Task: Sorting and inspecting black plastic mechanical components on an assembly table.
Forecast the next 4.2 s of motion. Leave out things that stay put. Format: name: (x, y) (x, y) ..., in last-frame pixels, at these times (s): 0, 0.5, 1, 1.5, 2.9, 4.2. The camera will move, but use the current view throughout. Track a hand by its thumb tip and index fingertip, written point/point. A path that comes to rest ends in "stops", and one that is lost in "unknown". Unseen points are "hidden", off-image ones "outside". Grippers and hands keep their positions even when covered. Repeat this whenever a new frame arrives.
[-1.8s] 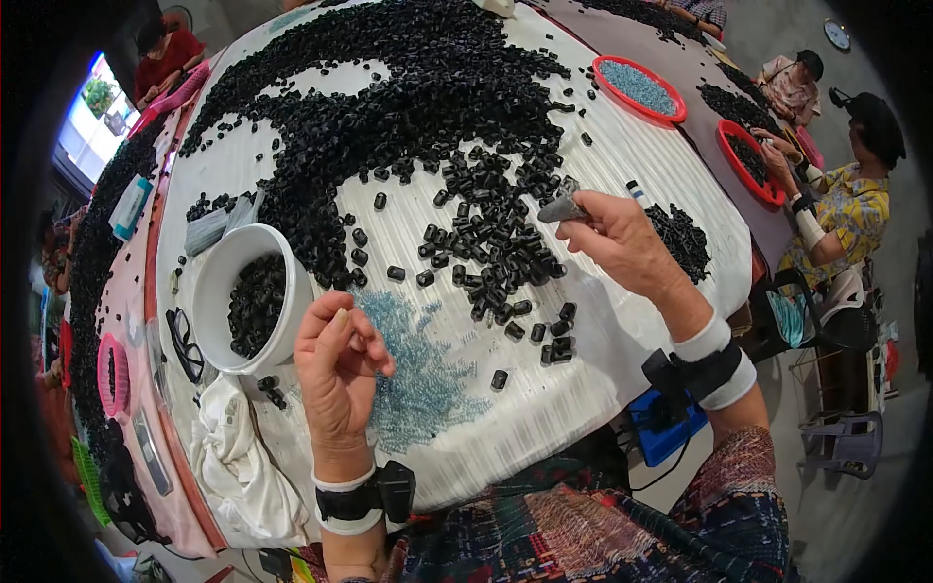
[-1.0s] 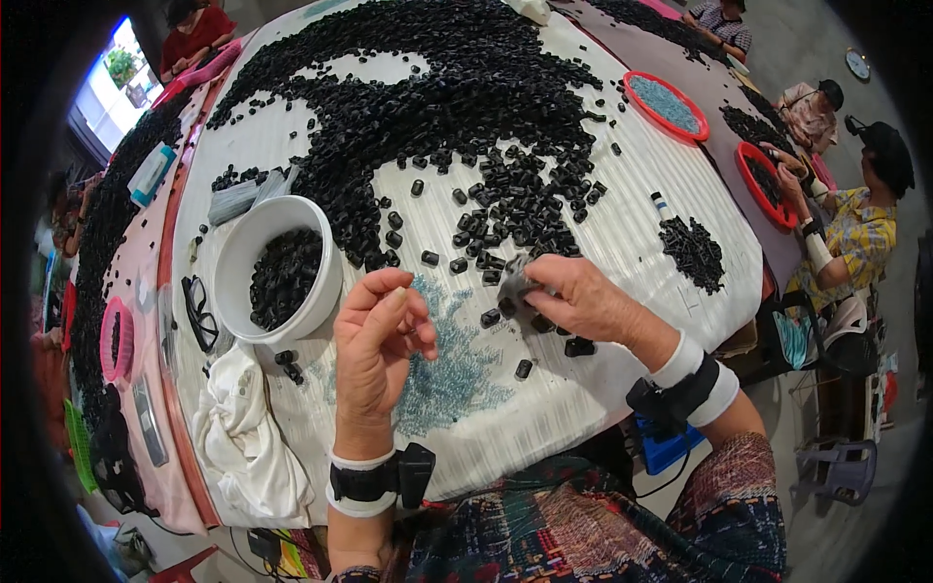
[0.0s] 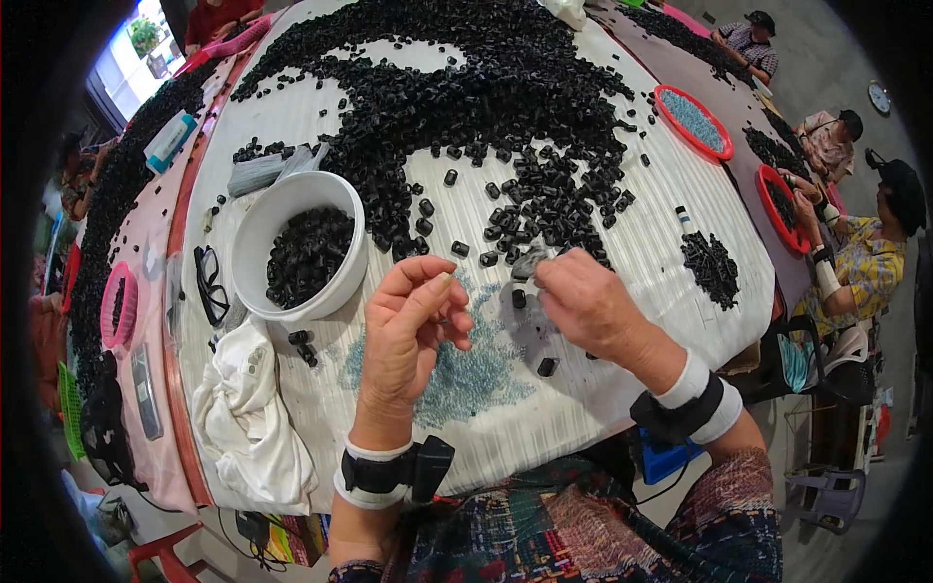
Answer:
small black plastic cap: hidden (519, 298) (485, 288) (495, 294) (476, 281) (469, 288)
left hand: (434, 278)/(448, 266) (474, 293)/(475, 285) (477, 295)/(482, 278) (491, 306)/(490, 288) (475, 294)/(474, 280) (465, 296)/(468, 285)
right hand: (549, 298)/(542, 281) (532, 313)/(522, 283) (559, 305)/(547, 279) (554, 300)/(546, 279) (617, 259)/(614, 245) (632, 313)/(628, 311)

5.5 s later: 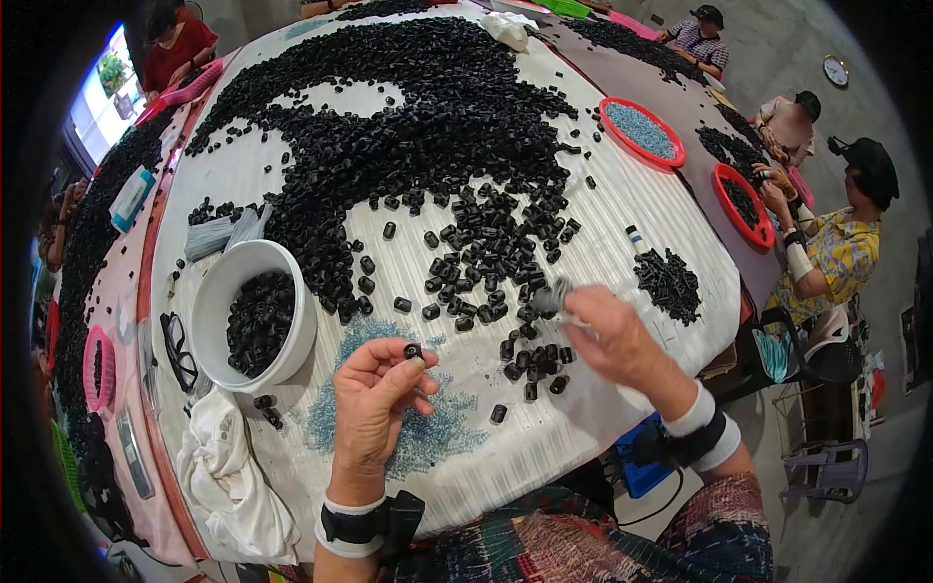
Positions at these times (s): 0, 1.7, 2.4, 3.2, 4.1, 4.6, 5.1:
right hand: (569, 329)/(563, 313) (521, 355)/(509, 328) (529, 376)/(521, 341) (512, 405)/(502, 371) (508, 346)/(501, 321) (523, 367)/(527, 354) (485, 284)/(483, 278)

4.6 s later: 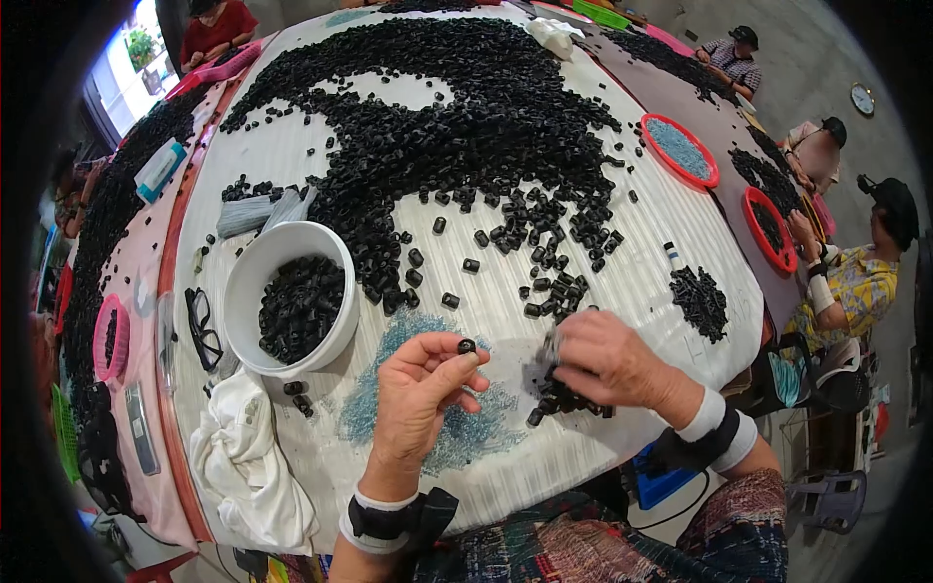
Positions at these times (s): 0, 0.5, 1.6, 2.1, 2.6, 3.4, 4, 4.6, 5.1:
small black plastic cap: (466, 347) (464, 342) (486, 349) (483, 347) (479, 352) (496, 368) (498, 365) (498, 354) (492, 351)
left hand: (464, 355)/(463, 344) (463, 353)/(462, 340) (486, 360)/(486, 347) (475, 360)/(481, 351) (473, 361)/(477, 356) (480, 362)/(487, 360) (486, 364)/(490, 362) (495, 365)/(495, 356) (487, 363)/(488, 351)
right hand: (562, 370)/(568, 358) (528, 285)/(527, 280) (509, 343)/(509, 332) (494, 381)/(497, 349) (482, 380)/(497, 359) (498, 374)/(514, 363) (497, 374)/(516, 365) (512, 369)/(524, 358) (513, 347)/(517, 340)

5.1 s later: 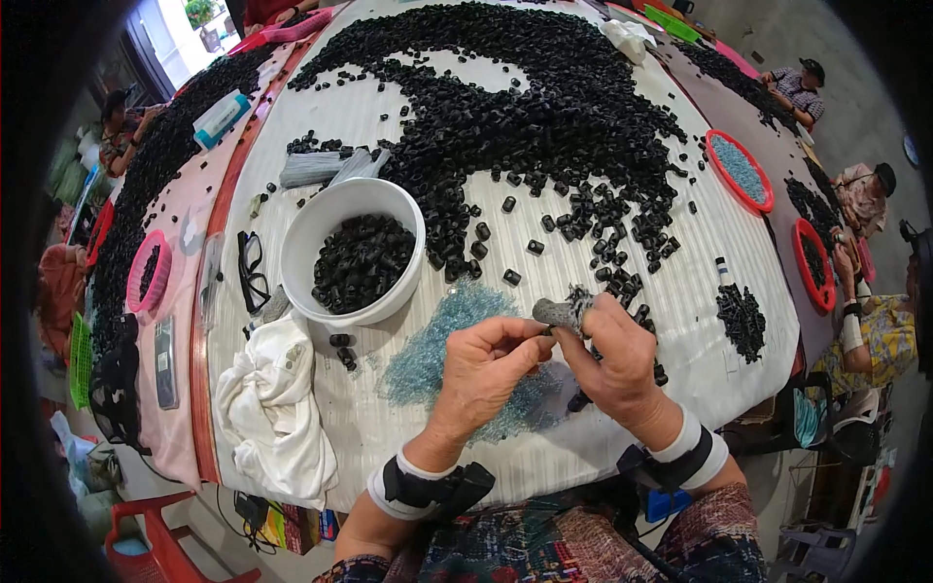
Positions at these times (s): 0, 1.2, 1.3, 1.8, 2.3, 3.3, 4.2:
small black plastic cap: (548, 331) (549, 327) (551, 335) (558, 342) (421, 257) hidden hidden
left hand: (541, 341)/(543, 331) (540, 336)/(540, 332) (539, 335)/(541, 331) (551, 343)/(555, 341) (402, 268)/(404, 266) (504, 308)/(509, 306) (526, 322)/(528, 317)
right hand: (569, 330)/(576, 323) (548, 349)/(566, 335) (552, 345)/(570, 333) (561, 353)/(575, 352) (615, 300)/(626, 283) (582, 324)/(569, 307) (564, 340)/(562, 315)

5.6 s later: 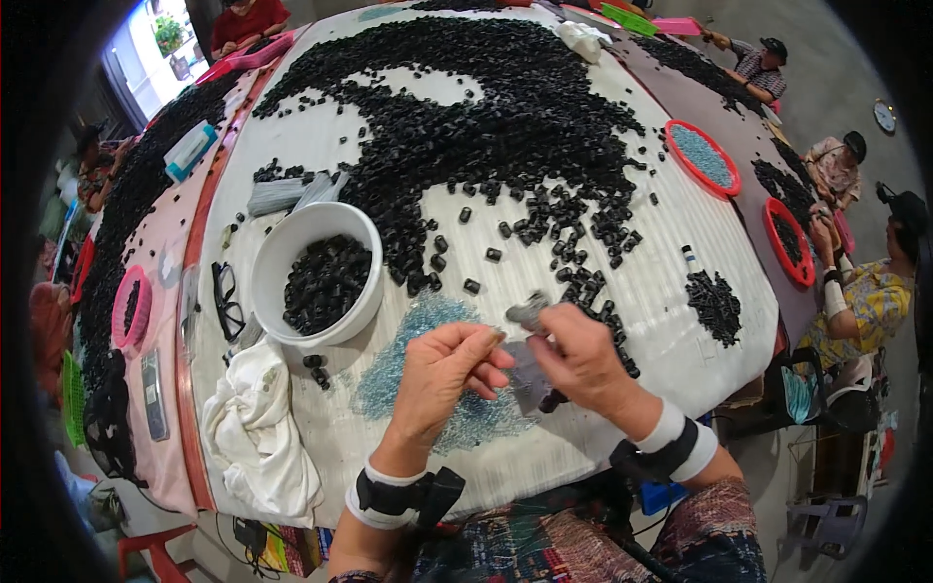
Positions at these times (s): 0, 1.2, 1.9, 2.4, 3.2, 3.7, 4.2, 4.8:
small black plastic cap: hidden hidden hidden hidden hidden (517, 319) (463, 309) (443, 300)
left hand: (488, 331)/(500, 340) (498, 337)/(508, 346) (494, 340)/(497, 324) (483, 331)/(489, 342) (489, 337)/(492, 329) (494, 333)/(494, 325) (463, 317)/(467, 307) (441, 308)/(440, 297)
right hand: (541, 342)/(533, 323) (513, 340)/(516, 323) (514, 330)/(514, 313) (573, 305)/(574, 295) (558, 278)/(564, 262) (526, 333)/(527, 301) (571, 313)/(570, 299) (519, 321)/(503, 309)

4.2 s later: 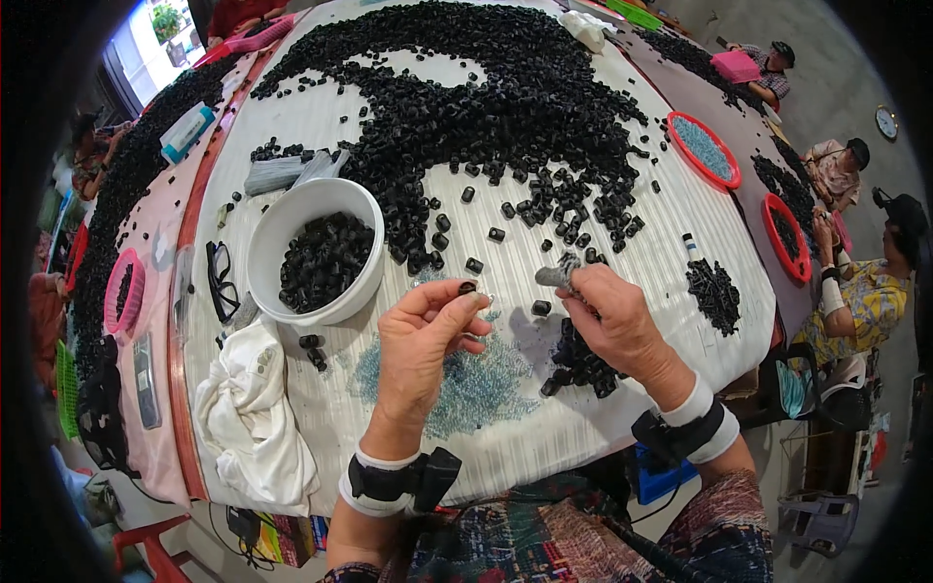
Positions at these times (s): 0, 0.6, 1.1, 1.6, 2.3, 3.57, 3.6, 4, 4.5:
small black plastic cap: (466, 289) (447, 279) (449, 282) (471, 293) (460, 287) (490, 304) (492, 304) (518, 317) (514, 317)
left hand: (467, 296)/(471, 287) (444, 286)/(443, 276) (450, 288)/(448, 279) (468, 300)/(463, 288) (462, 294)/(457, 284) (493, 313)/(488, 302) (495, 315)/(491, 303) (518, 330)/(515, 316) (515, 329)/(512, 315)
right hand: (575, 296)/(574, 281) (522, 303)/(506, 290) (518, 296)/(504, 276) (532, 297)/(532, 284) (512, 328)/(496, 309) (536, 284)/(532, 260) (538, 279)/(537, 255) (536, 297)/(536, 253) (525, 320)/(525, 280)

